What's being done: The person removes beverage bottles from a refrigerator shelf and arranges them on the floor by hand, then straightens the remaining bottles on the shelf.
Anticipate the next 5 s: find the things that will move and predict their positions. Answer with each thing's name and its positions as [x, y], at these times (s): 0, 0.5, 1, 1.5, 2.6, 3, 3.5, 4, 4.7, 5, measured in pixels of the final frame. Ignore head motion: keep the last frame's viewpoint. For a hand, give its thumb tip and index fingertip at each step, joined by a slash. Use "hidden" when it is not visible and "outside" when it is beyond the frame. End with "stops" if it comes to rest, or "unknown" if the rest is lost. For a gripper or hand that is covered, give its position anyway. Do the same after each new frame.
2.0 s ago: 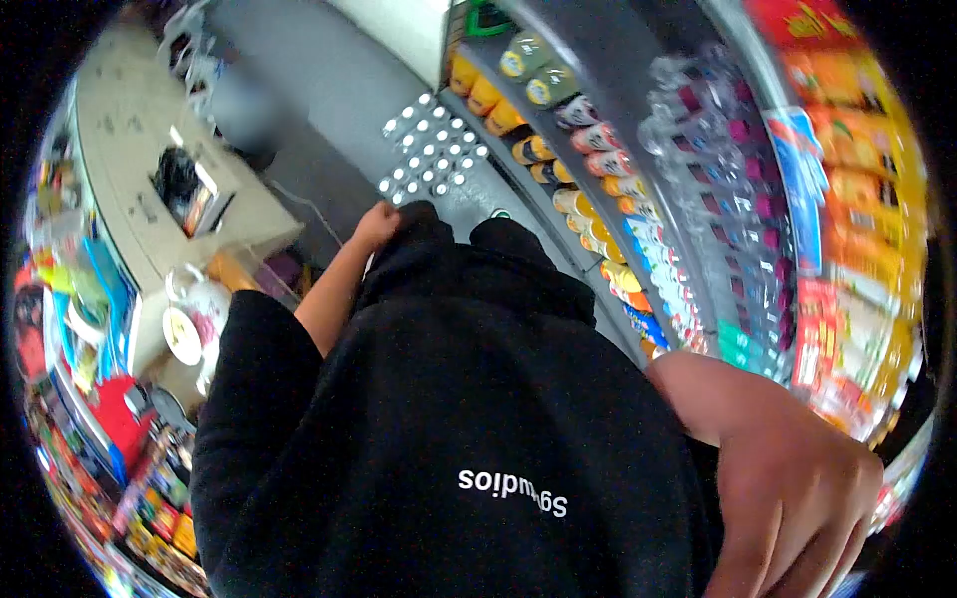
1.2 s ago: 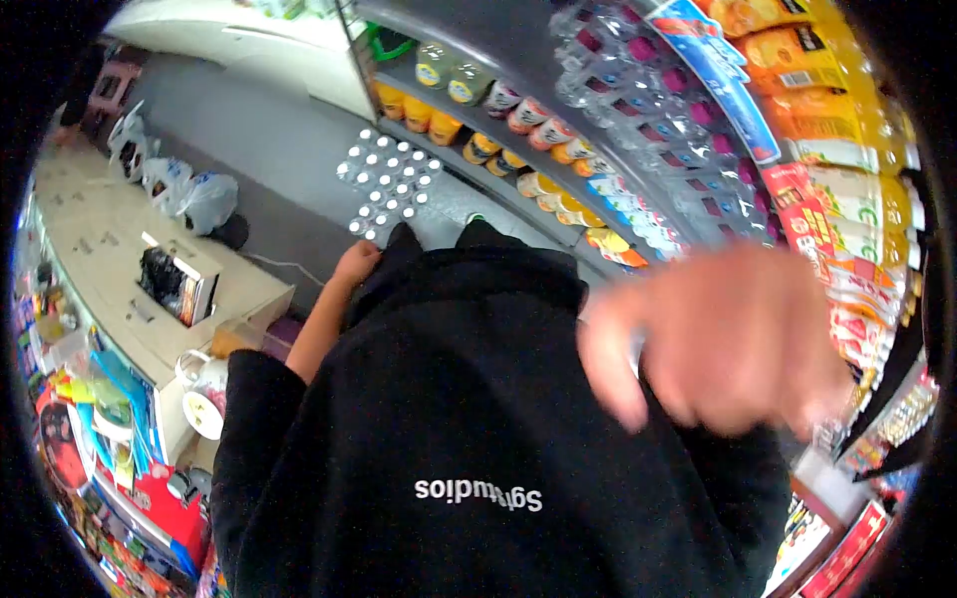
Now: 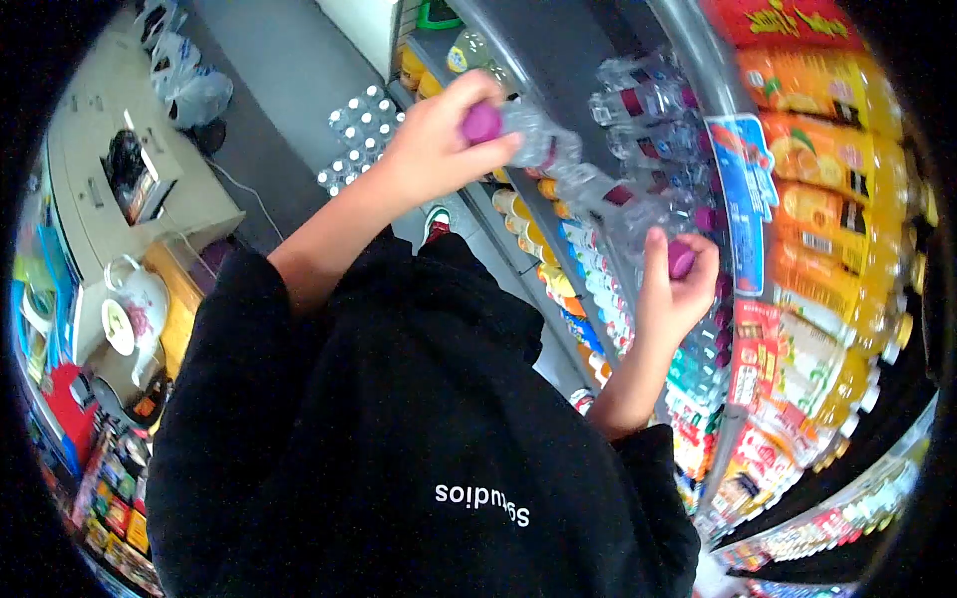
clear water bottle with purple cap: [625, 214] [432, 195] [429, 175] [428, 163] hidden hidden hidden hidden [428, 164] [428, 164]
clear water bottle with purple cap: [531, 138] [383, 212] [408, 188] [416, 172] hidden hidden hidden hidden [415, 173] [415, 173]
clear water bottle with purple cap: hidden hidden hidden hidden hidden hidden [638, 122] [625, 161] [412, 199] [398, 194]
clear water bottle with purple cap: hidden hidden hidden hidden hidden hidden hidden [590, 62] [351, 235] [371, 223]
left hand: [514, 140]/[498, 105] [389, 220]/[371, 210] [423, 196]/[412, 193] [424, 176]/[414, 172] [428, 154]/[430, 142] [601, 116]/[608, 88] [680, 68]/[686, 54] [612, 64]/[589, 31] [354, 242]/[336, 247] [381, 227]/[367, 229]
right hand: [649, 226]/[669, 239] [446, 202]/[459, 192] [432, 182]/[437, 173] [427, 167]/[429, 160] [478, 172]/[486, 163] [663, 111]/[682, 123] [646, 110]/[664, 124] [637, 169]/[655, 179] [423, 194]/[436, 185] [403, 200]/[412, 191]

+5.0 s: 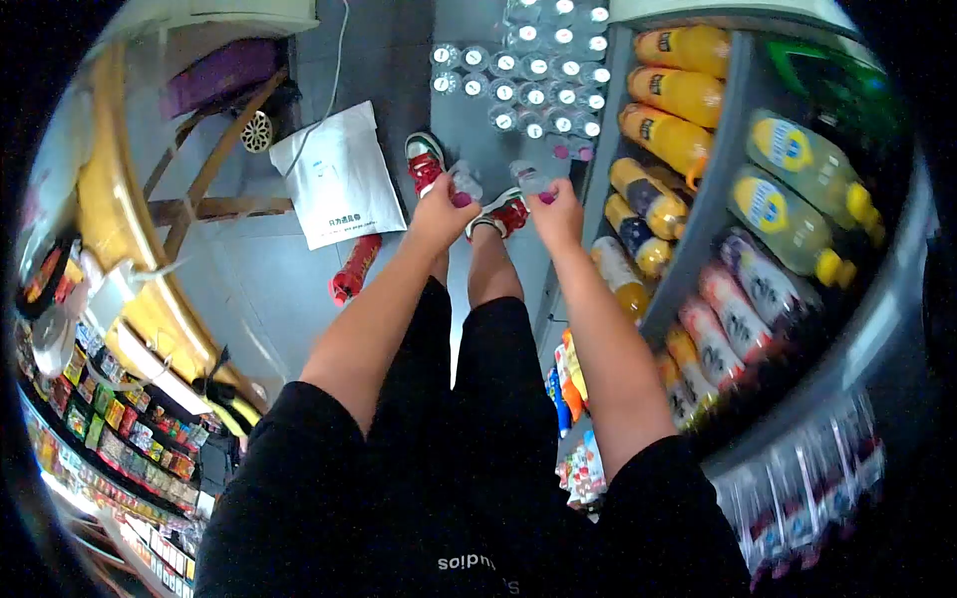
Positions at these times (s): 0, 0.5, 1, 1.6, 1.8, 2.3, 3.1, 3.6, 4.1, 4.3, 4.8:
clear water bottle with purple cap: [532, 182] [529, 148] stops
clear water bottle with purple cap: [464, 184] [498, 144] stops
clear water bottle with purple cap: hidden hidden hidden hidden hidden [741, 561] [724, 556] [678, 476] [461, 192] [464, 164] [477, 137]
clear water bottle with purple cap: hidden hidden hidden hidden hidden hidden [793, 564] [751, 520] [385, 172] [415, 154] [453, 135]
left hand: [473, 204]/[451, 184] [506, 153]/[487, 145] [515, 155]/[494, 146] [489, 213]/[487, 197] [537, 251]/[540, 229] [745, 486]/[769, 475] [789, 578]/[810, 559] [721, 531]/[737, 524] [396, 186]/[374, 170] [420, 171]/[402, 162] [460, 151]/[445, 138]
right hand: [530, 193]/[550, 190] [518, 146]/[532, 150] [524, 152]/[540, 148] [603, 260]/[601, 251] [692, 370]/[697, 354] [726, 584]/[735, 586] [707, 588]/[703, 595] [672, 544]/[690, 546] [458, 208]/[481, 199] [457, 179]/[473, 169] [469, 151]/[485, 144]

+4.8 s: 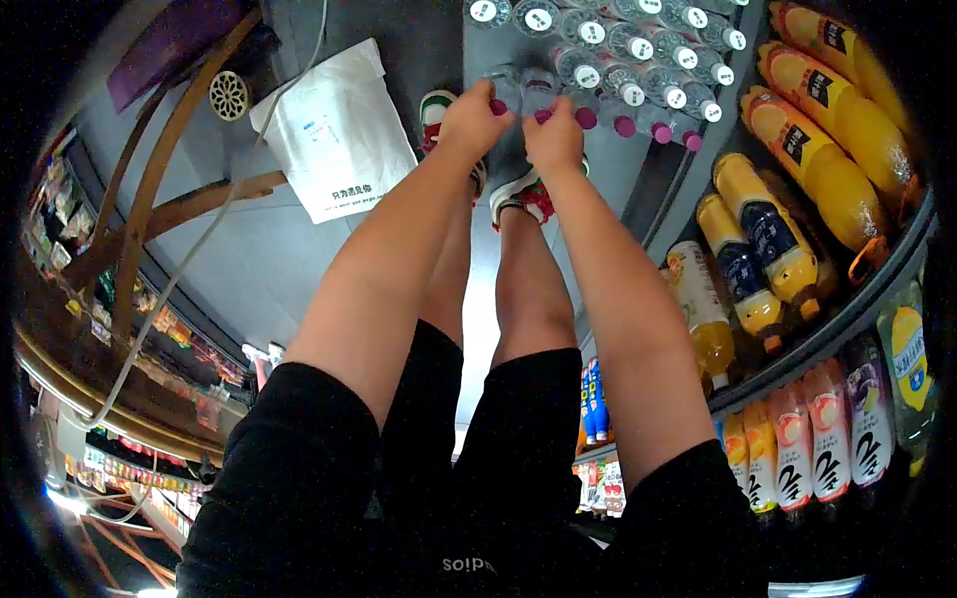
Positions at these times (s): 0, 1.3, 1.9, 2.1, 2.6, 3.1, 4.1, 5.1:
clear water bottle with purple cap: hidden hidden hidden hidden outside outside [668, 180] [677, 163]
left hand: [514, 115]/[490, 93] [582, 461]/[591, 410] unknown
right hand: [527, 116]/[552, 106] outside outside outside outside outside [663, 194]/[679, 183] [640, 299]/[662, 277]

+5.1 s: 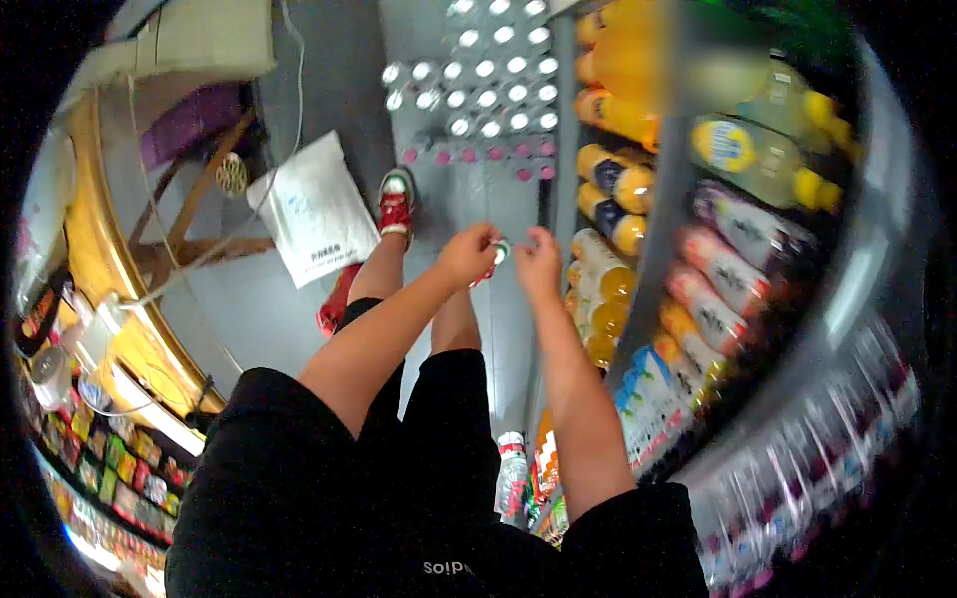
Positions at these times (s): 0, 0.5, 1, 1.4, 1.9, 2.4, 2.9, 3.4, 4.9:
clear water bottle with purple cap: hidden hidden hidden [905, 417] [908, 379] [901, 441] [594, 337] [491, 194] [496, 172]
clear water bottle with purple cap: hidden hidden hidden [889, 402] [881, 431] [818, 548] [408, 280] [453, 198] [471, 174]
left hand: [495, 248]/[495, 237] [730, 303]/[743, 292] [871, 407]/[895, 390] unknown
right hand: [518, 245]/[530, 227] [846, 438]/[862, 426] unknown

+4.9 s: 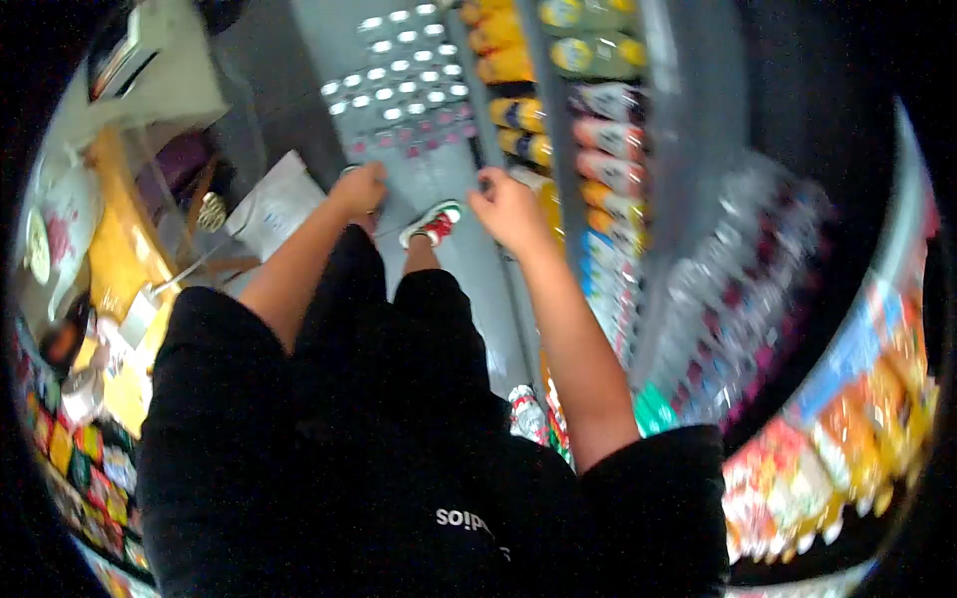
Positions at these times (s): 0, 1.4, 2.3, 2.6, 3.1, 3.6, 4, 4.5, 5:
clear water bottle with purple cap: hidden [711, 350] [482, 211] [409, 194] [388, 163] [390, 156] stops
clear water bottle with purple cap: hidden [754, 328] [399, 190] [365, 189] [367, 169] [373, 163] stops
left hand: [380, 189]/[382, 180] [766, 334]/[772, 312] [403, 201]/[381, 188] [369, 202]/[353, 193] [372, 177]/[359, 171] [381, 174]/[367, 166] [368, 193]/[358, 189] [449, 216]/[446, 200] [642, 336]/[655, 316]
right hand: [477, 194]/[487, 177] [715, 360]/[726, 372] [493, 237]/[514, 226] [407, 205]/[417, 190] [383, 172]/[389, 160] [387, 167]/[395, 153] [429, 193]/[436, 188] [571, 304]/[580, 290] [707, 428]/[726, 429]

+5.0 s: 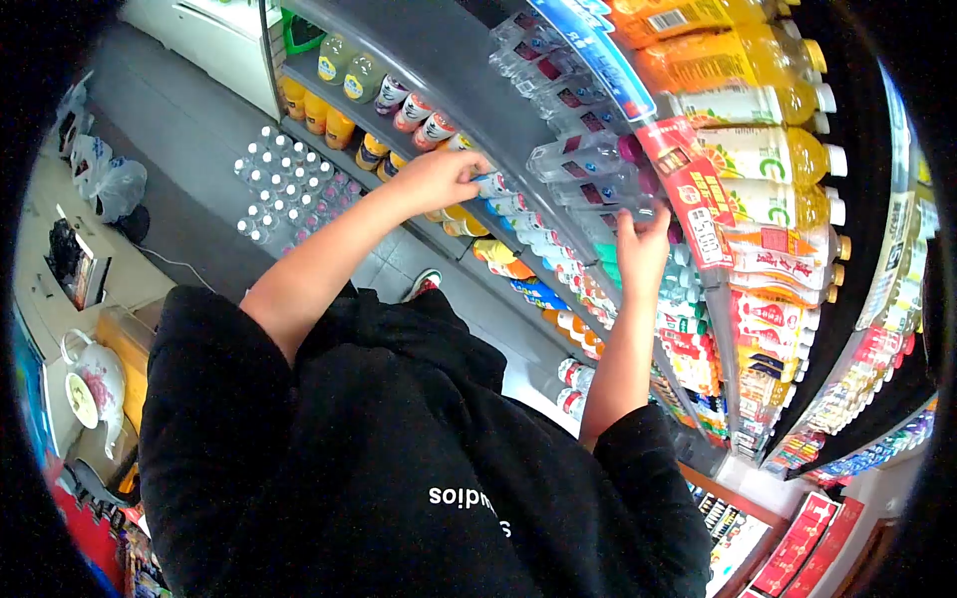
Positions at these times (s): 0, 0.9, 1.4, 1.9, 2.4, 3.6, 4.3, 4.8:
clear water bottle with purple cap: [601, 194] [589, 217] [594, 191] [608, 176] [599, 176] stops
clear water bottle with purple cap: [580, 155] [542, 177] [556, 188] [599, 162] [594, 154] [575, 149] stops
clear water bottle with purple cap: hidden hidden hidden hidden hidden [550, 93] [389, 214] [388, 247]
clear water bottle with purple cap: hidden hidden hidden hidden hidden [500, 93] [345, 236] [374, 267]
left hand: [477, 189]/[479, 171] [553, 210]/[522, 187] [572, 212]/[551, 185] [625, 174]/[619, 145] [580, 164]/[574, 135] [519, 87]/[513, 64] [358, 246]/[339, 238] [392, 281]/[378, 268]
right hand: [623, 212]/[649, 202] [598, 250]/[614, 234] [600, 225]/[621, 206] [634, 207]/[655, 176] [590, 195]/[610, 167] [547, 88]/[573, 86] [411, 221]/[413, 199] [398, 260]/[396, 243]

